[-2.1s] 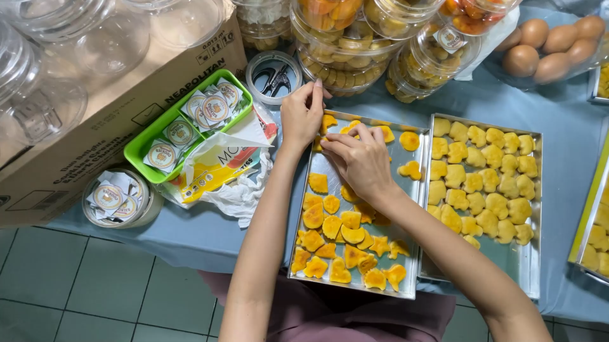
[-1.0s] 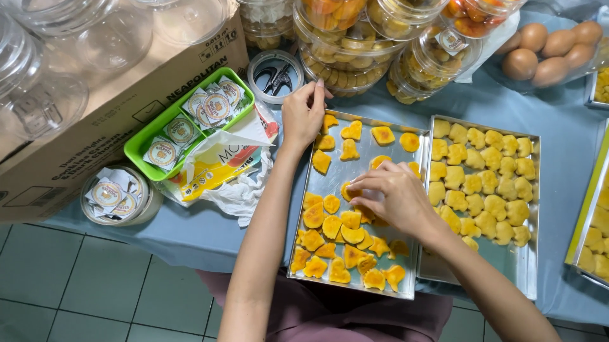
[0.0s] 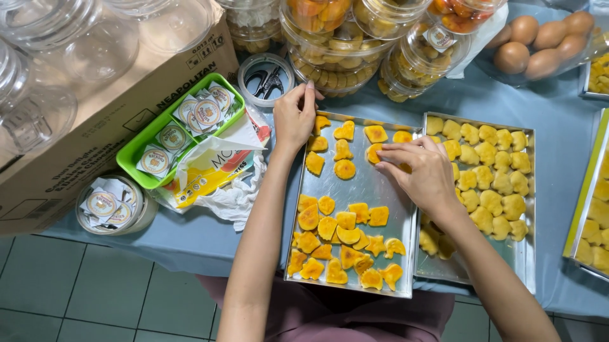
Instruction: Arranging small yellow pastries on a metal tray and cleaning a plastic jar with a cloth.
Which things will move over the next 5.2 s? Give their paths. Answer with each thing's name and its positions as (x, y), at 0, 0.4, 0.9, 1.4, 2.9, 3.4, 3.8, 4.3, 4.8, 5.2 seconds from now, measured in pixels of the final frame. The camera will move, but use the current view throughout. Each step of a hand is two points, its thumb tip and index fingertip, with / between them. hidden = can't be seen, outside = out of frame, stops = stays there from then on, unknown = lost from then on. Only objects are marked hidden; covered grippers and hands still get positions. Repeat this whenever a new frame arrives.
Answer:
tulip-shaped yellow pastry: (359, 212) (359, 212) (356, 208) (368, 175) stops
flower-shaped yellow pastry: hidden hidden hidden hidden (333, 182) (308, 190) stops
right hand: (378, 162)/(379, 154) (408, 176)/(408, 173) (361, 219)/(359, 213) (371, 183)/(370, 177) (338, 190)/(330, 184) (314, 194)/(305, 190) (345, 175)/(336, 169) (349, 159)/(336, 149) (341, 173)/(334, 164) (337, 204)/(336, 201)

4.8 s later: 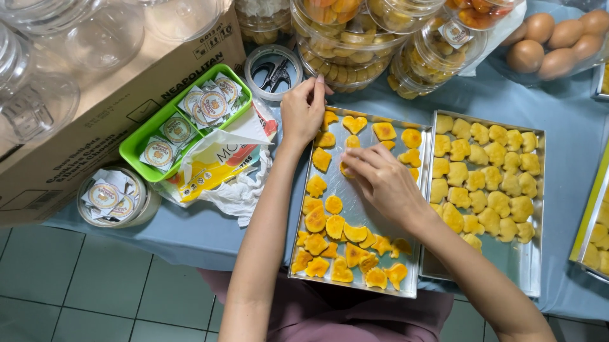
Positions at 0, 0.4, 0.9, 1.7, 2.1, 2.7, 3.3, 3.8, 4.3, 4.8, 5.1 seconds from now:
small round yellow pastry: (333, 204) (341, 197) (345, 196) stops
half-round yellow pastry: (335, 226) (335, 226) (335, 226) (380, 202) (372, 196) stops
crescent yellow pastry: (356, 233) (356, 233) (356, 233) (356, 233) (356, 233) (402, 200) stops
right hand: (349, 170)/(341, 161) (344, 201)/(342, 199) (344, 202)/(342, 196) (383, 212)/(385, 195) (372, 209)/(370, 200) (400, 214)/(405, 197) (304, 237)/(305, 208) (310, 248)/(310, 222) (307, 240)/(309, 212) (306, 233)/(309, 206) (311, 230)/(314, 205)

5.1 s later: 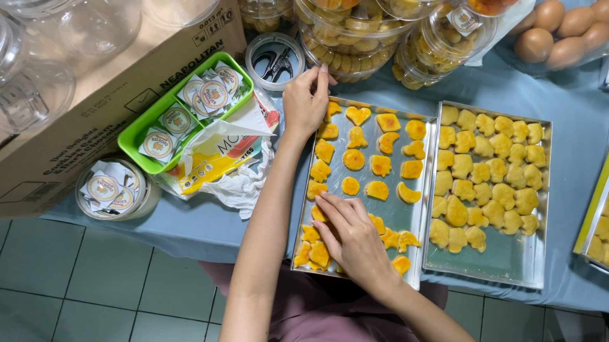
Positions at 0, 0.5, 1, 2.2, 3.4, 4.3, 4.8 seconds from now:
oval browned yellow pastry: (318, 213) (321, 210) (321, 210) (315, 208) (348, 195) stops
teardrop yellow pastry: hidden hidden hidden hidden (349, 227) (361, 227) (361, 227)
right hand: (314, 224)/(317, 198) (334, 219)/(345, 187) (360, 219)/(369, 188) (318, 249)/(317, 214) (344, 244)/(348, 212) (381, 208)/(385, 207) (367, 237)/(379, 215)

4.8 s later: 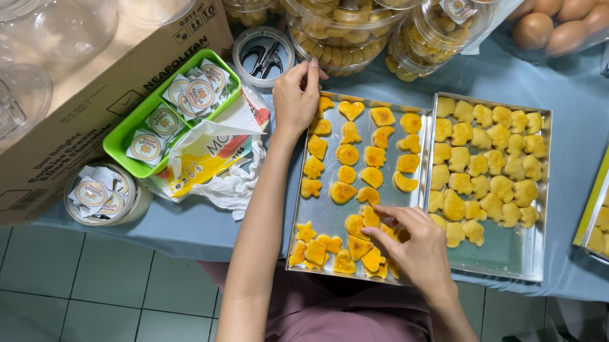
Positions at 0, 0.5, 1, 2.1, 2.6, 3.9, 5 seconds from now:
leaf-shaped yellow pastry: (370, 217) (371, 225) (371, 225) (396, 203) hidden (400, 199) (400, 199)
teardrop yellow pastry: (356, 226) (356, 226) (356, 226) (356, 226) (356, 226) (307, 206) (309, 208)
right hand: (362, 235)/(374, 212) (366, 234)/(374, 219) (369, 243)/(369, 213) (395, 219)/(405, 196) (364, 212)/(372, 193) (312, 222)/(308, 204) (299, 238)/(301, 225)

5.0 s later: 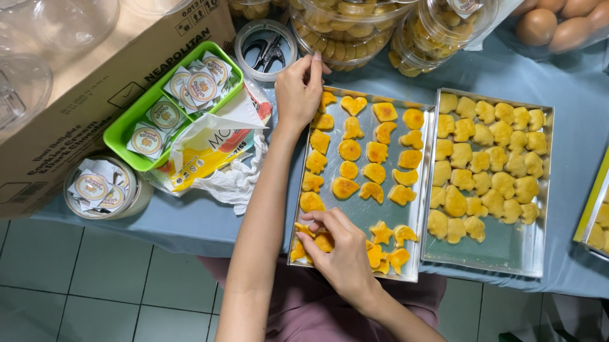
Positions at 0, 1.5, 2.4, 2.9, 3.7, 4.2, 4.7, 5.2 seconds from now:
star-shaped yellow pastry: (305, 229) (343, 208) stops
star-shaped yellow pastry: (381, 233) hidden hidden hidden (394, 232) (401, 216) stops
right hand: (300, 233)/(302, 220) (365, 231)/(372, 217) (360, 229)/(362, 211) (363, 226)/(363, 206) (387, 245)/(391, 220) (396, 229)/(405, 212) (399, 250)/(401, 235) (397, 231)/(397, 215)

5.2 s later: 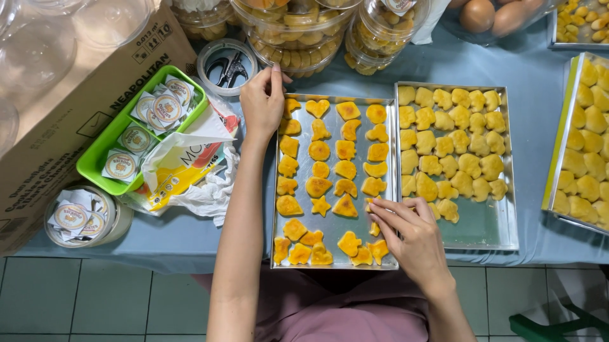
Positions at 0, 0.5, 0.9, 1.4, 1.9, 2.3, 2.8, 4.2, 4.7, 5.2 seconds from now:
right hand: (372, 221)/(369, 205) (372, 211)/(367, 189) (367, 194)/(364, 171) (363, 151)/(368, 117) (356, 164)/(371, 128) (361, 189)/(374, 149) (369, 220)/(379, 175) (387, 254)/(382, 226) (384, 271)/(374, 250) (392, 270)/(384, 249)

